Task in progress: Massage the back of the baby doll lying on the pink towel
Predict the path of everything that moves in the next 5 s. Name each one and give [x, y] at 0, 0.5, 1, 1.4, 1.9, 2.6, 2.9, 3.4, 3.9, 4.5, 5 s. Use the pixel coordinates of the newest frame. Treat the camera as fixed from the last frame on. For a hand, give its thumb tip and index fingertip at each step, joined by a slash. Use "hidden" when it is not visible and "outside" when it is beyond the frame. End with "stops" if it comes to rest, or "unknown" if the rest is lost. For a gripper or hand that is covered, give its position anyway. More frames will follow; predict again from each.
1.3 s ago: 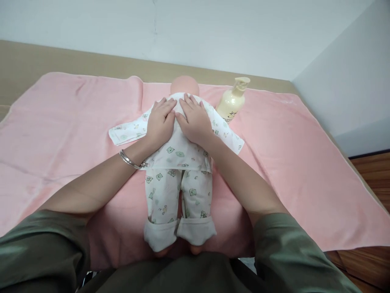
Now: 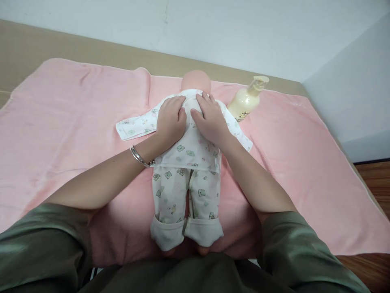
left hand: [181, 108]/[188, 99] [183, 108]/[189, 99] [182, 106]/[189, 99] [190, 114]/[196, 102] [191, 112]/[194, 102] [195, 116]/[197, 106] [187, 110]/[191, 97] [187, 109]/[189, 97] [190, 111]/[193, 103] [193, 114]/[193, 101] [189, 107]/[190, 99]
right hand: [194, 110]/[195, 94] [194, 110]/[198, 93] [190, 117]/[184, 104] [194, 111]/[197, 96] [199, 107]/[206, 97] [197, 108]/[202, 97] [194, 114]/[199, 113] [197, 106]/[202, 104] [198, 111]/[200, 121] [198, 105]/[202, 104] [194, 110]/[199, 101]

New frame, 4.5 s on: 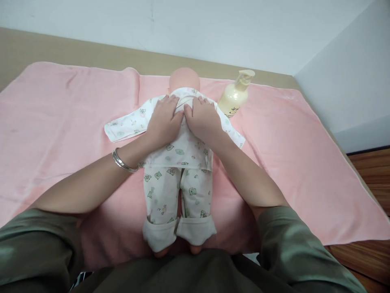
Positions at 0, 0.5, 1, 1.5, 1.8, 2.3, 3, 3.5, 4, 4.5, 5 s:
left hand: [182, 112]/[183, 99] [177, 106]/[179, 97] [178, 107]/[182, 98] [174, 105]/[178, 95] [178, 105]/[181, 96] [176, 105]/[180, 106] [173, 101]/[178, 107] [176, 107]/[181, 103] [171, 104]/[176, 96] [171, 105]/[179, 96] [178, 113]/[183, 101]
right hand: [187, 103]/[192, 101] [183, 108]/[188, 99] [182, 111]/[191, 96] [185, 107]/[187, 92] [184, 108]/[187, 92] [180, 115]/[185, 99] [181, 119]/[184, 102] [184, 109]/[189, 95] stops

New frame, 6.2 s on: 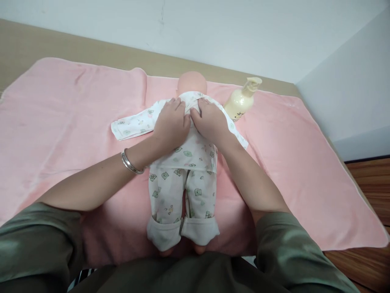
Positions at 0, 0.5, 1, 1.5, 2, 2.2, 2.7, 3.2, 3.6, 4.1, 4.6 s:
right hand: [192, 107]/[193, 107] [190, 116]/[194, 124] [190, 114]/[195, 98] [192, 109]/[187, 89] [196, 111]/[189, 97] [196, 112]/[186, 99] [199, 107]/[191, 88] [208, 98]/[203, 77] [266, 61]/[270, 41] [237, 75]/[234, 69] [237, 78]/[231, 85]

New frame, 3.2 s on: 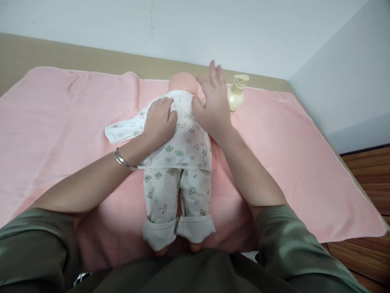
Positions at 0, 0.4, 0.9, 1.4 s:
left hand: [177, 110]/[182, 105] [202, 96]/[204, 86] [217, 52]/[227, 81] [178, 40]/[197, 66]
right hand: [198, 97]/[192, 77] [250, 58]/[253, 38] [225, 73]/[222, 67] [225, 76]/[220, 83]

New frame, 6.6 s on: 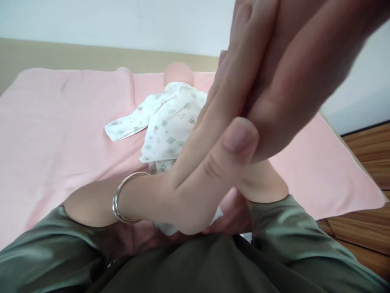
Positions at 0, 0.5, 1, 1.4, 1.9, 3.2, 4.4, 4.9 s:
baby doll in white printed pajamas: [172, 146] [172, 146] [184, 148] [183, 146] [182, 147] [181, 148] [184, 149] [185, 147]

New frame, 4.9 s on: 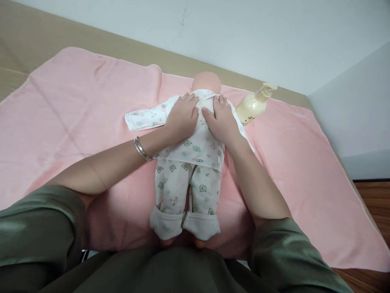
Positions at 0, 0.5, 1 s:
right hand: [202, 108]/[212, 97] [204, 110]/[204, 109] [202, 115]/[204, 119]

